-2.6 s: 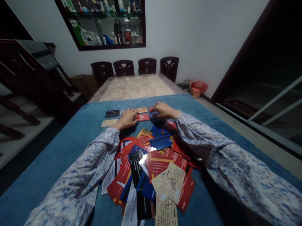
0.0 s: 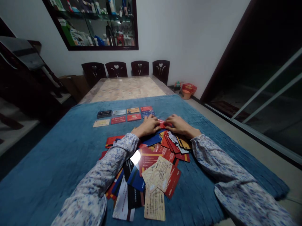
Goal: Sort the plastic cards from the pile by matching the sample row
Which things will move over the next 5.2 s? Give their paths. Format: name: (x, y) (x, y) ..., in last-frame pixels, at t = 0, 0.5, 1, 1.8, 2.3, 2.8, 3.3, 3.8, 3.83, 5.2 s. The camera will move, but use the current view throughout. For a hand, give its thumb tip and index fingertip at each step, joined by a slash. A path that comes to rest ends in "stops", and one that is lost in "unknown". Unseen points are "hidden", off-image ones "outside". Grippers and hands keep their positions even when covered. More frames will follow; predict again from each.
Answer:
red card with gold emblem: (162, 124) (162, 124) (163, 122) (164, 121) (164, 119) (167, 116) (165, 119) (163, 121) (163, 121) (161, 121)
left hand: (161, 128)/(160, 127) (160, 127)/(159, 129) (159, 124)/(158, 125) (155, 122)/(157, 122) (155, 122)/(157, 122) (156, 120)/(158, 119) (159, 121)/(162, 118) (157, 122)/(161, 120) (157, 122)/(161, 120) (153, 123)/(157, 118)
right hand: (164, 128)/(163, 126) (165, 128)/(163, 127) (167, 125)/(164, 125) (169, 123)/(166, 122) (169, 117)/(167, 117) (168, 115)/(166, 114) (164, 119)/(162, 119) (162, 120)/(161, 120) (163, 120)/(161, 120) (167, 123)/(162, 117)

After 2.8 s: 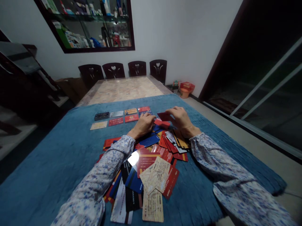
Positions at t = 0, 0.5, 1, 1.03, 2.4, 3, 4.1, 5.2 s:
red card with gold emblem: (164, 116) (163, 119) (161, 121) (161, 121) (158, 121) (159, 120) (151, 118) (132, 118)
left hand: (154, 120)/(156, 119) (157, 121)/(160, 118) (155, 122)/(159, 120) (155, 122)/(158, 120) (151, 124)/(155, 118) (152, 124)/(154, 115) (143, 123)/(147, 114) (126, 123)/(128, 117)
right hand: (166, 115)/(164, 114) (161, 119)/(160, 119) (160, 121)/(159, 120) (160, 121)/(159, 120) (164, 123)/(160, 117) (164, 124)/(160, 115) (158, 123)/(154, 114) (140, 121)/(137, 116)

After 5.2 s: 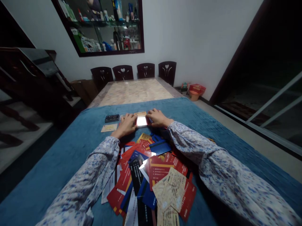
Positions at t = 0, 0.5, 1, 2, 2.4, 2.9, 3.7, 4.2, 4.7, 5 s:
left hand: (136, 126)/(138, 120) (136, 126)/(138, 120) (137, 126)/(138, 122) (137, 127)/(138, 124) (139, 124)/(139, 124) (138, 122)/(139, 124) (151, 118)/(153, 121) (176, 130)/(178, 131) (193, 138)/(194, 138) (199, 141)/(197, 140)
right hand: (150, 125)/(147, 120) (148, 125)/(146, 120) (149, 125)/(147, 121) (149, 125)/(146, 122) (149, 125)/(147, 122) (156, 121)/(152, 118) (179, 118)/(178, 120) (197, 128)/(196, 131) (208, 135)/(206, 137) (208, 138)/(207, 138)

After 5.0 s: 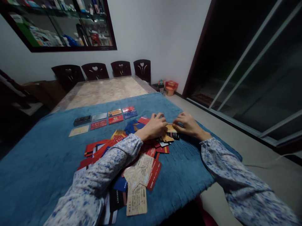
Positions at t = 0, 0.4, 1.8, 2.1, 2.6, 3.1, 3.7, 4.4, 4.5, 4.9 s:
yellow and black card: (172, 128) (172, 128) (172, 127) (171, 126) (171, 125) (168, 122) (163, 117) (154, 117) (154, 117) (151, 119)
left hand: (166, 128)/(165, 128) (167, 131)/(168, 129) (164, 130)/(162, 133) (163, 126)/(165, 129) (160, 123)/(164, 126) (158, 122)/(163, 123) (154, 120)/(160, 118) (148, 117)/(151, 116) (147, 118)/(150, 117) (144, 119)/(147, 116)
right hand: (173, 125)/(173, 125) (174, 128)/(171, 127) (176, 130)/(169, 128) (177, 127)/(170, 126) (175, 126)/(173, 128) (174, 124)/(171, 125) (168, 116)/(166, 116) (152, 115)/(152, 115) (153, 116)/(151, 116) (157, 118)/(153, 116)

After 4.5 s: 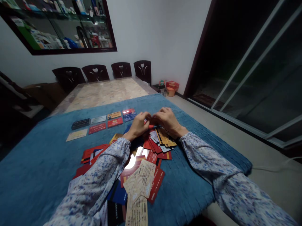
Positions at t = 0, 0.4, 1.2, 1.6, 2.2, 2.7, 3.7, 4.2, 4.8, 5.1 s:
yellow and black card: (155, 120) (151, 121) (151, 120) (151, 119) (151, 117) (143, 118) (121, 118) (115, 116) stops
left hand: (148, 121)/(151, 120) (144, 122)/(147, 119) (144, 124)/(148, 118) (143, 124)/(147, 116) (142, 123)/(146, 114) (135, 124)/(138, 115) (117, 123)/(119, 117) (112, 122)/(114, 118) stops
right hand: (154, 118)/(152, 118) (158, 121)/(153, 118) (158, 120)/(155, 117) (158, 121)/(154, 115) (157, 120)/(154, 113) (151, 121)/(146, 113) (131, 120)/(128, 117) (125, 117)/(123, 116) stops

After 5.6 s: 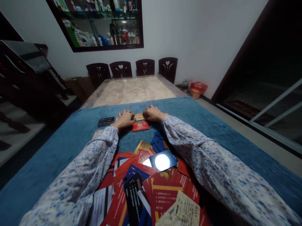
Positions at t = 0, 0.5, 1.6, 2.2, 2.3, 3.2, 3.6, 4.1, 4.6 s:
left hand: (133, 121)/(135, 120) (133, 121)/(135, 119) (134, 115)/(137, 112) (146, 117)/(149, 116) (149, 118)/(153, 118) (173, 136)/(175, 135) (176, 138)/(176, 138) (174, 138)/(173, 140) (171, 139)/(171, 139)
right hand: (147, 119)/(144, 119) (146, 119)/(144, 118) (149, 116)/(145, 112) (159, 114)/(158, 116) (161, 115)/(160, 117) (184, 132)/(180, 133) (183, 136)/(181, 134) (179, 139)/(177, 136) (178, 141)/(176, 138)

